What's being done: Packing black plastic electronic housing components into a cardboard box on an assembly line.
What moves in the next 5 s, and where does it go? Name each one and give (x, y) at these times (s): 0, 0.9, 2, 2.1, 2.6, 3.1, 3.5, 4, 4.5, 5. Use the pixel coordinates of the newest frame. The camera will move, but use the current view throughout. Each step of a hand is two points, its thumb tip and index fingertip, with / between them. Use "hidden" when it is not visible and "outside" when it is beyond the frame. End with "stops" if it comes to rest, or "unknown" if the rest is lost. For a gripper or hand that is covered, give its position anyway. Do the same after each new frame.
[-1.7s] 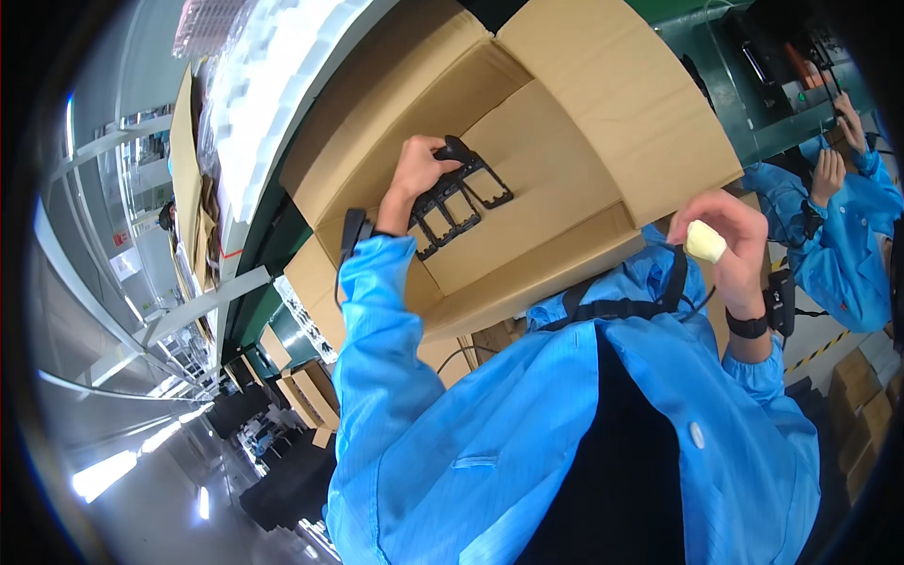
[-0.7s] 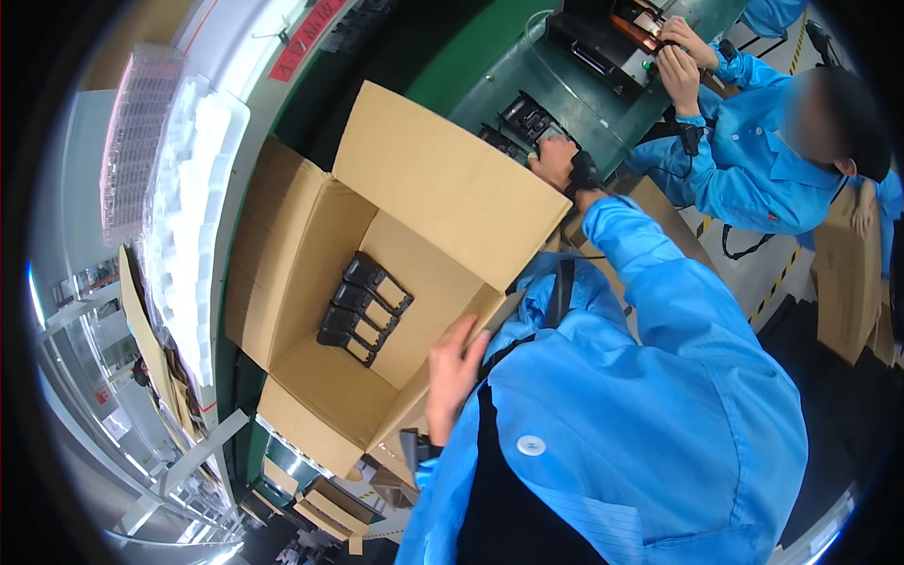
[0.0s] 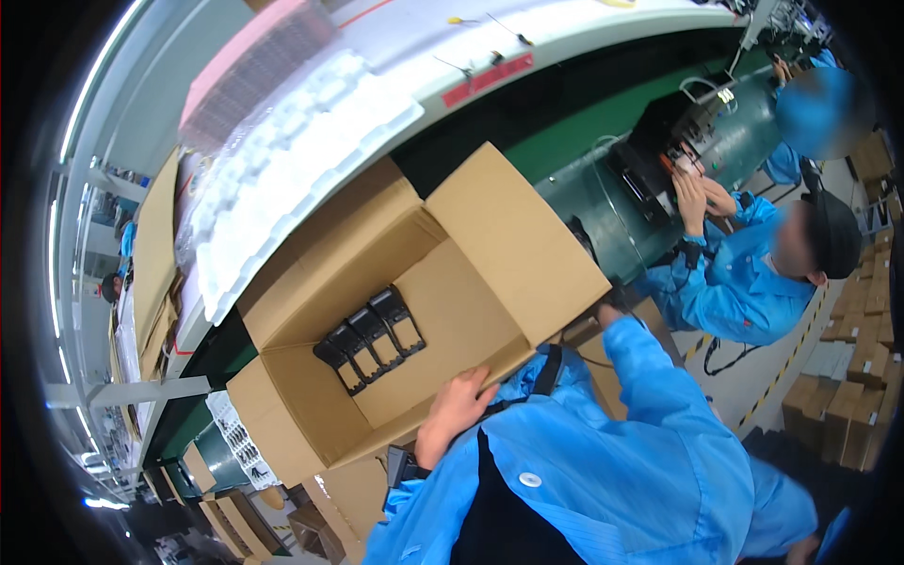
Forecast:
black plastic housing: hidden (462, 400) (427, 404) (427, 404) (425, 407) (415, 426) (406, 451) (404, 462) (397, 464) (393, 454)
black plastic housing: (581, 237) (461, 365) (411, 349) (411, 349) (408, 356) (405, 362) (402, 379) stops
left hand: (496, 387)/(488, 371) (410, 422)/(435, 384) (380, 421)/(388, 399) (382, 422)/(388, 399) (381, 423)/(386, 399) (378, 442)/(377, 418) (377, 451)/(369, 443) (379, 463)/(368, 458) (369, 455)/(365, 457) (366, 444)/(370, 439)
right hand: (567, 272)/(570, 265) (490, 402)/(488, 395) (453, 403)/(457, 384) (455, 404)/(459, 386) (456, 409)/(461, 393) (455, 420)/(456, 403) (448, 439)/(444, 415) (452, 444)/(449, 422) (449, 449)/(441, 426) (442, 445)/(440, 419)

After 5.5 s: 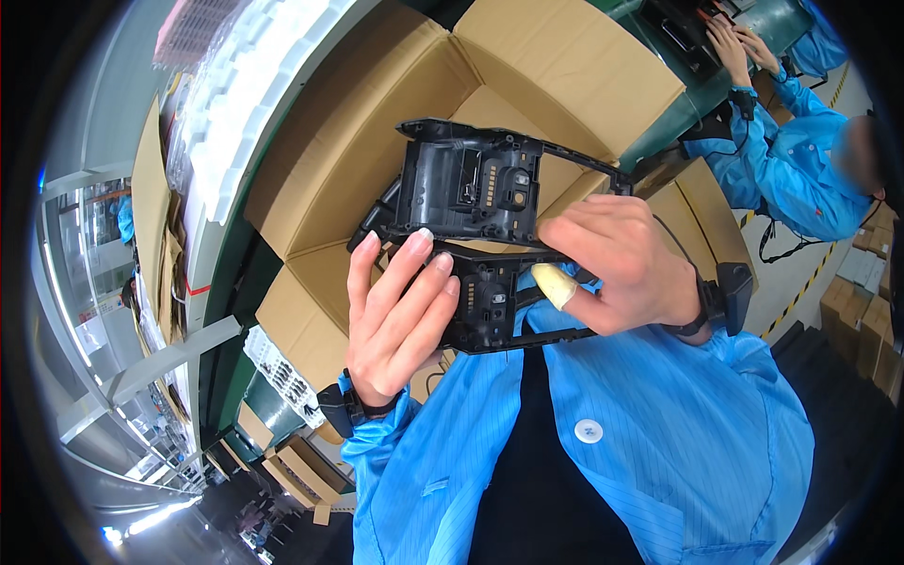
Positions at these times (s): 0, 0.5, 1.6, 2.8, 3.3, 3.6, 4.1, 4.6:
black plastic housing: (487, 304) (505, 281) (519, 267) (458, 166) (461, 156) stops
black plastic housing: (494, 185) (496, 181) (501, 172) (659, 89) (608, 144) (628, 140) (488, 123) (478, 150)
left hand: (446, 300)/(451, 280) (459, 301)/(466, 262) (484, 320)/(462, 284) (428, 160)/(426, 134) (604, 258)/(587, 152) (561, 199)/(566, 167) (445, 121)/(438, 112) (452, 136)/(438, 112)
right hand: (555, 278)/(553, 245) (560, 256)/(561, 238) (563, 253)/(553, 233) (702, 192)/(698, 179) (645, 222)/(652, 209) (658, 216)/(660, 203) (728, 153)/(716, 145) (688, 149)/(681, 150)

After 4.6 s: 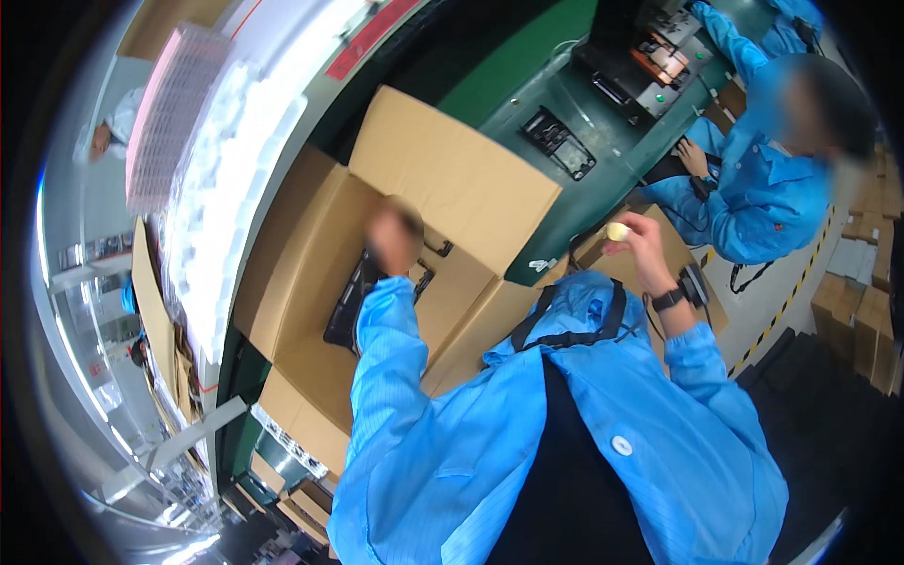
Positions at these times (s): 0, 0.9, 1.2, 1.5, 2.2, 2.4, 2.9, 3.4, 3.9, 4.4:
black plastic housing: (427, 240) (433, 235) (424, 230) (420, 227) (412, 255) stops
black plastic housing: (559, 143) (569, 172) (647, 152) (621, 187) (401, 380) (379, 404) (351, 440) (344, 448) (330, 469) (334, 466)
left hand: (403, 227)/(387, 206) (518, 309)/(507, 301) (459, 261)/(446, 235) (459, 249)/(447, 218) (392, 429)/(367, 374) (374, 438)/(346, 406) (336, 472)/(312, 439) (337, 472)/(321, 460) (355, 502)/(321, 475) (363, 496)/(323, 474)
right hand: (618, 229)/(611, 231) (574, 197)/(581, 202) (648, 203)/(651, 207) (630, 260)/(646, 263) (473, 388)/(477, 393) (453, 406)/(460, 411) (435, 436)/(431, 441) (425, 446)/(412, 447) (435, 459)/(422, 458) (437, 459)/(423, 455)

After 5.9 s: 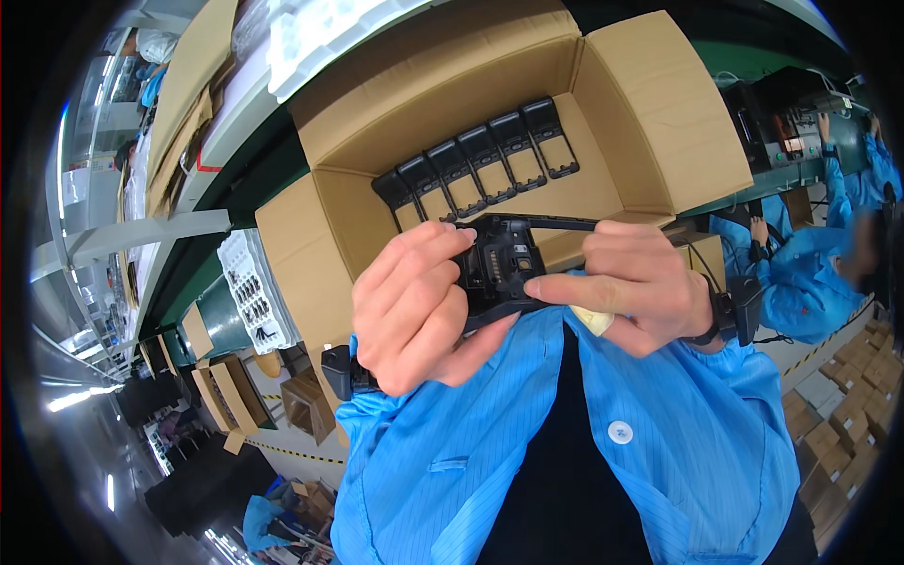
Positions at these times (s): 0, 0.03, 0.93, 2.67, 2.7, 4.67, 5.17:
black plastic housing: (506, 266) (506, 267) (465, 223) hidden hidden hidden hidden
black plastic housing: hidden hidden hidden (721, 180) (718, 180) (694, 206) (683, 191)
left hand: (515, 296)/(460, 285) (515, 300)/(459, 288) (444, 225)/(444, 219) (668, 211)/(723, 160) (674, 222)/(737, 169) (624, 243)/(647, 189) (607, 223)/(627, 182)
right hand: (579, 303)/(537, 287) (583, 303)/(536, 287) (585, 199)/(579, 154) (731, 249)/(743, 227) (723, 254)/(735, 231) (699, 275)/(704, 256) (710, 249)/(717, 222)

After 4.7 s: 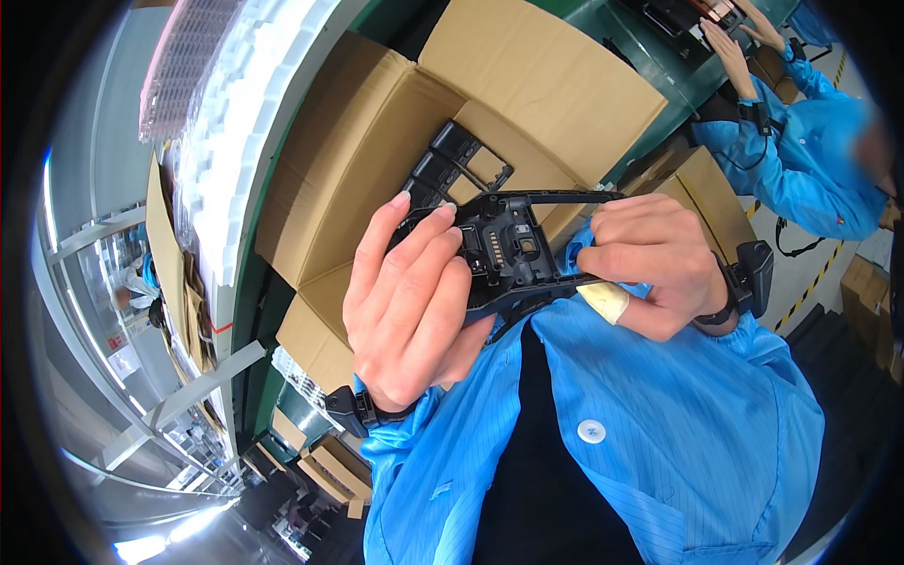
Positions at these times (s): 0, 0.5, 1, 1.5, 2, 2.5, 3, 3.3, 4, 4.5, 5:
black plastic housing: (511, 251) (504, 232) (500, 235) (496, 228) stops
open cardboard box: (445, 226) (445, 226) (445, 226) (445, 226) (447, 235) (451, 228) (443, 226) (424, 228) (454, 239) (456, 229) (456, 229)
left hand: (483, 304)/(459, 258) (477, 278)/(459, 244) (480, 239)/(480, 242) (463, 244)/(466, 251) (355, 312)/(342, 310) (380, 338)/(358, 322) (372, 336)/(356, 323) (365, 345)/(367, 342) (564, 167)/(562, 155) (557, 158)/(553, 159) (572, 232)/(576, 210)
right hand: (603, 284)/(589, 268) (605, 249)/(594, 218) (551, 194)/(551, 181) (550, 205)/(550, 197) (565, 204)/(565, 196) (551, 212)/(533, 190) (559, 169)/(548, 125) (744, 186)/(753, 159) (671, 169)/(667, 152) (652, 238)/(652, 238) (690, 263)/(684, 265)

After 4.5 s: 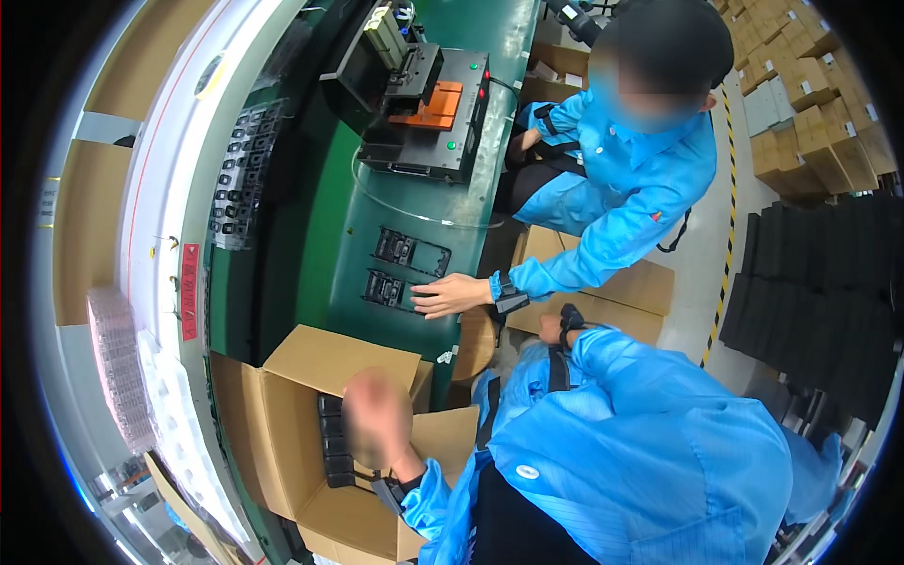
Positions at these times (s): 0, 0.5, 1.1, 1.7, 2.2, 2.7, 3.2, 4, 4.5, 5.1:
open cardboard box: (360, 452) (360, 452) (352, 468) (383, 407) (385, 388) (389, 417) (371, 456) (338, 475) (349, 449) (349, 449)
flat cardboard sheet: hidden hidden hidden (461, 564) (483, 533) (485, 544) outside (321, 472) (338, 458) (341, 460)
left hand: (384, 383)/(382, 384) (415, 439)/(408, 423) (424, 496)/(415, 486) (440, 552)/(442, 551) (464, 489)/(465, 491) (473, 499)/(471, 499) outside (427, 412)/(425, 413) (411, 424)/(385, 419) (416, 433)/(383, 422)
right hand: (539, 333)/(540, 331) (578, 337)/(574, 342) (386, 373)/(355, 350) (400, 303)/(390, 301) (401, 296)/(397, 287) (405, 309)/(398, 298) (400, 334)/(393, 320) (396, 378)/(395, 364) (438, 305)/(435, 313) (413, 279)/(417, 260)

